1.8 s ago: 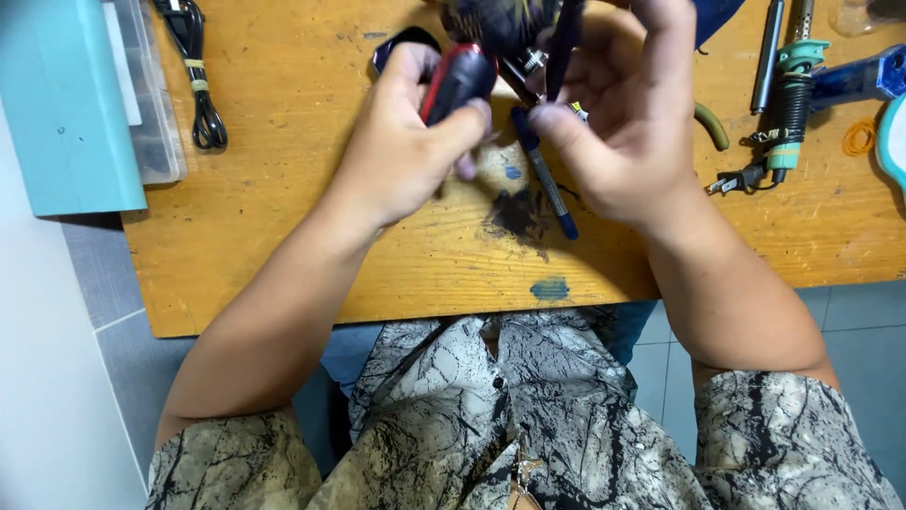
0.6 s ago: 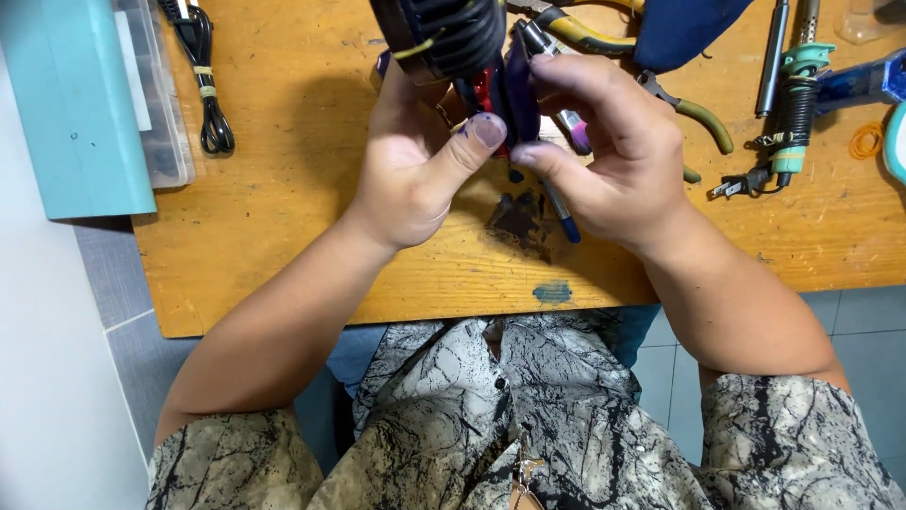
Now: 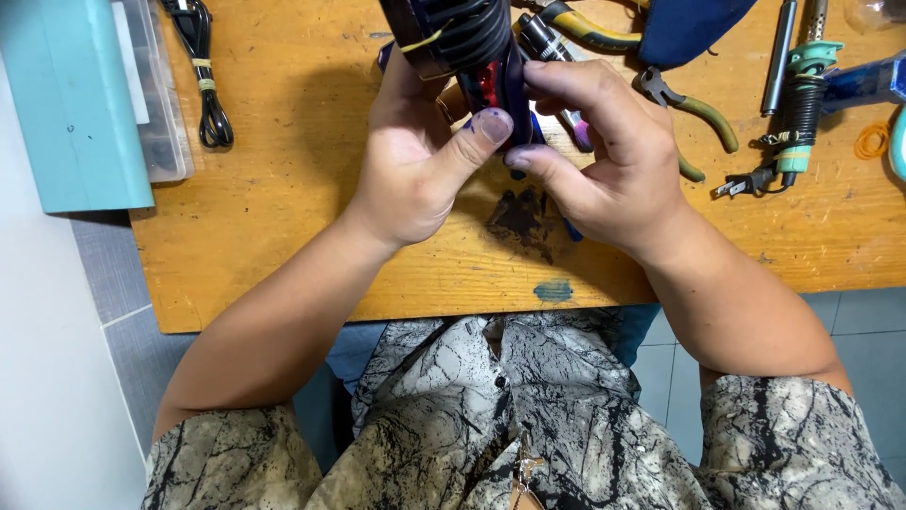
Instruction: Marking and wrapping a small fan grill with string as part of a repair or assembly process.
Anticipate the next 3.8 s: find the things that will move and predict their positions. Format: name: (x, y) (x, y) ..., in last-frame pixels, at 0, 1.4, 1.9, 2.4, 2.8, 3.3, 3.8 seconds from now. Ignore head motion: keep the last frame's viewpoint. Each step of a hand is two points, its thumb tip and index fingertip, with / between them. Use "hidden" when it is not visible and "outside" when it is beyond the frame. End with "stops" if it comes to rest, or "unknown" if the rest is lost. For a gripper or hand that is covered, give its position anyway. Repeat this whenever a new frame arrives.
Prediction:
small purple handheld fan: (471, 54) (489, 28) (526, 11) (535, 39) (490, 15) (477, 32) (501, 44)
purple fan handle cover: (515, 91) (512, 75) (524, 89) (521, 106) (488, 97) (477, 112) (489, 124)
dark blue cloth: (691, 25) (691, 25) (691, 25) (691, 25) (691, 25) outside (826, 0)
left hand: (504, 118)/(474, 35) (496, 93)/(492, 72) (522, 108)/(511, 89) (519, 117)/(539, 102) (504, 88)/(518, 102) (502, 120)/(513, 99) (501, 135)/(519, 127)
right hand: (509, 152)/(538, 71) (524, 129)/(515, 44) (518, 135)/(527, 73) (500, 123)/(515, 78) (508, 141)/(519, 52) (674, 4)/outside outside

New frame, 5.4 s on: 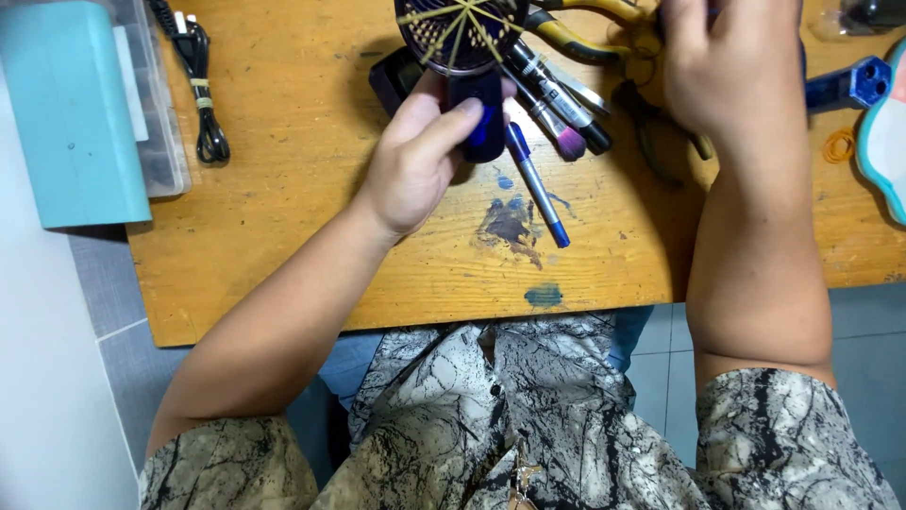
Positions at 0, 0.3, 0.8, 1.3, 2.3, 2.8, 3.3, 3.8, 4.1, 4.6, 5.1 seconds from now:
small purple handheld fan: (467, 60) (429, 66) (487, 79) (486, 156) (520, 170) (486, 137) (475, 163) (484, 161) (478, 179) (479, 172) (477, 157)
purple fan handle cover: (477, 113) (498, 95) (550, 76) (515, 151) (546, 171) (525, 80) (520, 100) (529, 101) (529, 120) (527, 114) (521, 100)
thin rubber band: hidden (613, 7) outside (578, 97) (532, 178) (496, 116) (503, 129) (531, 143) (520, 149) (510, 142) (518, 136)
left hand: (476, 105)/(475, 104) (488, 117)/(495, 108) (549, 205)/(544, 166) (490, 191)/(503, 124) (504, 206)/(530, 132) (490, 150)/(489, 74) (463, 160)/(497, 122) (475, 143)/(500, 122) (475, 158)/(515, 137) (469, 147)/(506, 129) (473, 144)/(501, 118)

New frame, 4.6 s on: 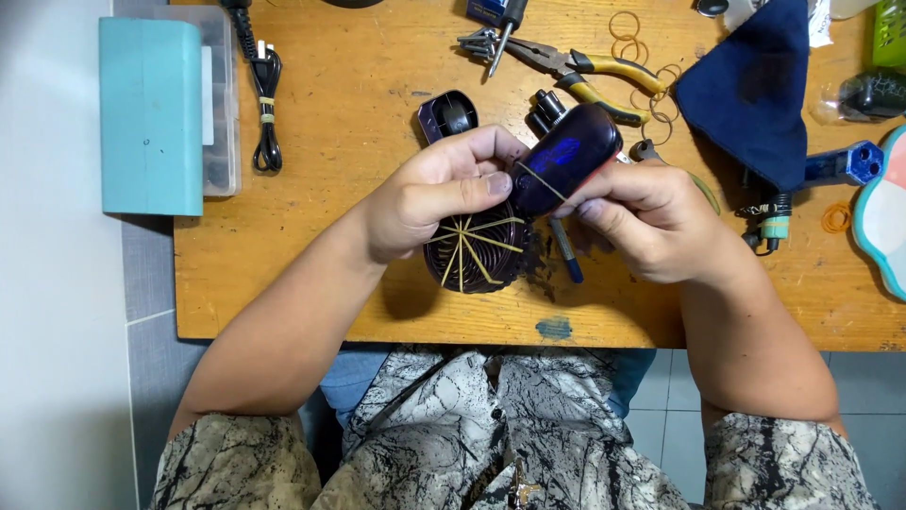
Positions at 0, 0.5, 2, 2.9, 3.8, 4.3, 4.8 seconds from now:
small purple handheld fan: (515, 205) (515, 193) (451, 166) (525, 225) (521, 213) (519, 238) (519, 253)
purple fan handle cover: (563, 160) (559, 149) (472, 97) (562, 192) (557, 183) (563, 230) (564, 246)
thin rubber band: hidden hidden hidden hidden hidden (548, 173) (591, 154)
left hand: (511, 183)/(542, 172) (515, 181)/(538, 162) (445, 115)/(475, 123) (532, 215)/(546, 193) (520, 211)/(541, 184) (519, 189)/(543, 148) (526, 209)/(535, 214)
right hand: (581, 205)/(560, 217) (584, 201)/(604, 240) (571, 193)/(580, 213) (656, 76)/(659, 82) unknown

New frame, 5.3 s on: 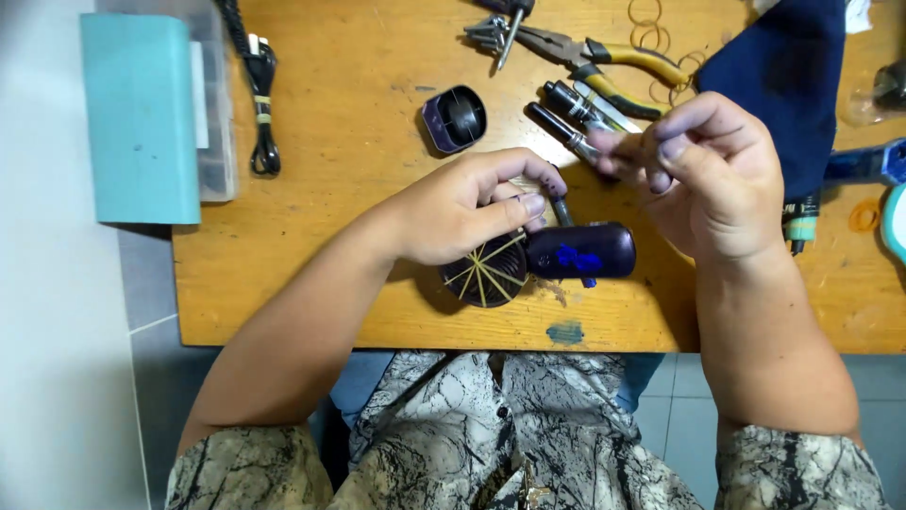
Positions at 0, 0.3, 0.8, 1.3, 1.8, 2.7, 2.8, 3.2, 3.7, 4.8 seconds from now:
small purple handheld fan: (527, 258) (534, 220) (553, 213) (552, 221) (547, 208) (525, 320) (520, 309) (544, 249) (553, 185) (543, 182)
purple fan handle cover: (580, 252) (585, 197) (594, 209) (593, 215) (599, 174) (582, 330) (572, 316) (583, 250) (587, 176) (584, 141)
thin rubber band: (666, 128) (704, 112) (583, 200) (571, 222) (560, 194) (557, 315) (552, 307) (568, 245) hidden (560, 160)
left hand: (538, 207)/(562, 195) (536, 199)/(551, 164) (543, 243)/(579, 166) (542, 242)/(580, 183) (525, 218)/(571, 168) (526, 313)/(569, 295) (522, 307)/(561, 285) (532, 273)/(574, 217) (532, 219)/(555, 161) (534, 175)/(553, 113)
right hand: (665, 144)/(663, 140) (694, 126)/(727, 62) (565, 246)/(595, 135) (563, 250)/(571, 145) (601, 212)/(571, 195) (575, 259)/(604, 296) (588, 259)/(576, 288) (642, 261)/(590, 215) (591, 275)/(564, 185) (591, 285)/(639, 216)

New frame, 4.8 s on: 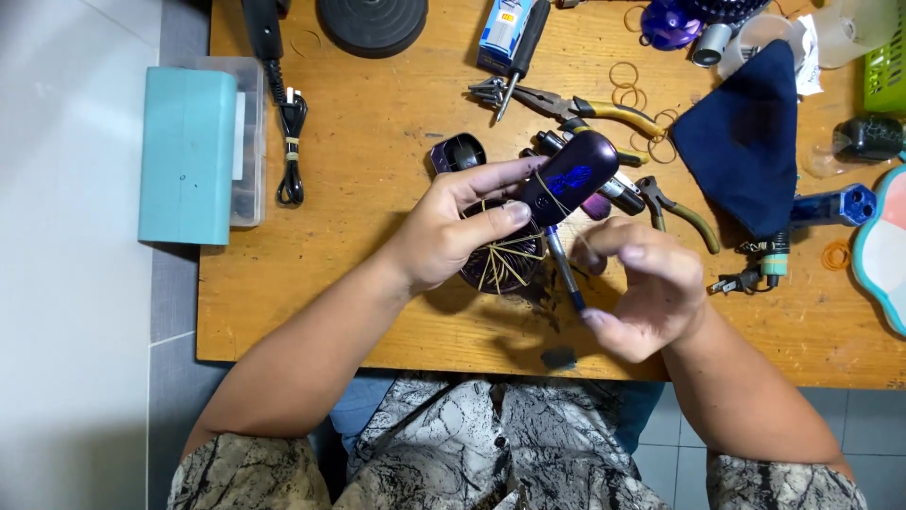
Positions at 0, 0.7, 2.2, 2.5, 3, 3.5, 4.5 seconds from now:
small purple handheld fan: (535, 213) (522, 213) (520, 231) (544, 256) (573, 231) (532, 254) (526, 229)
purple fan handle cover: (569, 178) (562, 183) (560, 209) (596, 263) hidden hidden hidden
thin rubber band: (549, 194) (552, 222) (526, 230) (558, 259) (566, 234) (543, 253) (551, 224)
left hand: (527, 206)/(543, 156) (521, 213)/(541, 171) (504, 254)/(534, 191) (532, 285)/(560, 236) (533, 255)/(563, 218) (541, 284)/(551, 229) (536, 254)/(546, 200)
right hand: (580, 305)/(617, 241) (560, 362)/(544, 287) (619, 217)/(647, 257) (691, 213)/(622, 229) (607, 241)/(595, 170) (575, 271)/(565, 213) (596, 321)/(570, 255)

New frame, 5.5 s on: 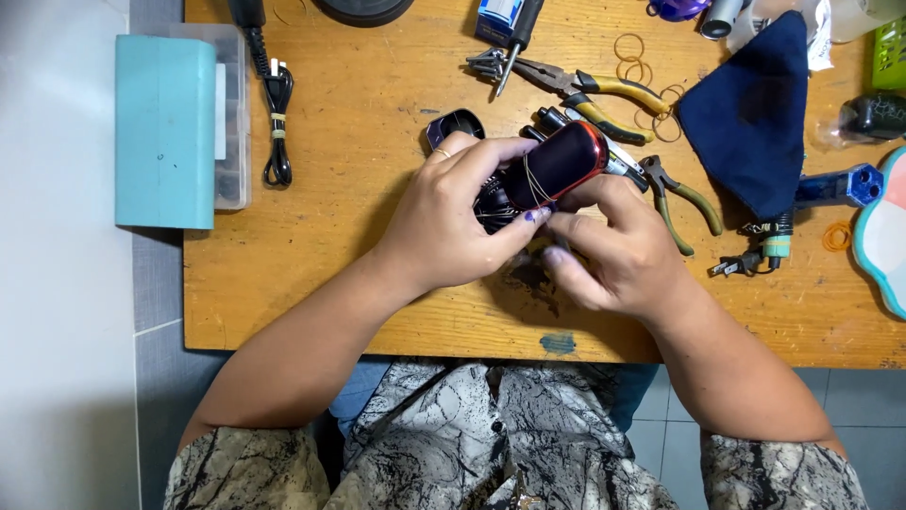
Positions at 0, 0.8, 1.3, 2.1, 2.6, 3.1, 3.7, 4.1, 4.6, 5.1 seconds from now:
small purple handheld fan: (527, 181) (527, 191) (532, 202) (550, 226) (552, 216) (552, 195) (529, 234) (517, 249) (516, 245) (493, 152)
purple fan handle cover: hidden (565, 150) (573, 166) hidden hidden hidden (559, 246) (547, 264) hidden hidden
thin rubber band: (535, 180) (538, 174) (544, 195) (549, 228) (559, 239) (558, 211) (534, 234) (524, 249) (523, 245) (487, 157)
left hand: (534, 214)/(531, 147) (534, 191)/(552, 161) (535, 212)/(562, 173) (534, 245)/(561, 194) (536, 224)/(572, 208) (534, 199)/(565, 181) (531, 265)/(555, 202) (539, 277)/(556, 240) (533, 266)/(556, 227) (507, 176)/(524, 141)
right hand: (554, 249)/(554, 217) (596, 210)/(588, 218) (629, 311)/(593, 270) (671, 154)/(636, 224) (668, 190)/(601, 196) (639, 233)/(608, 179) (590, 252)/(563, 209) (574, 274)/(546, 232) (570, 260)/(558, 226) (558, 295)/(539, 265)

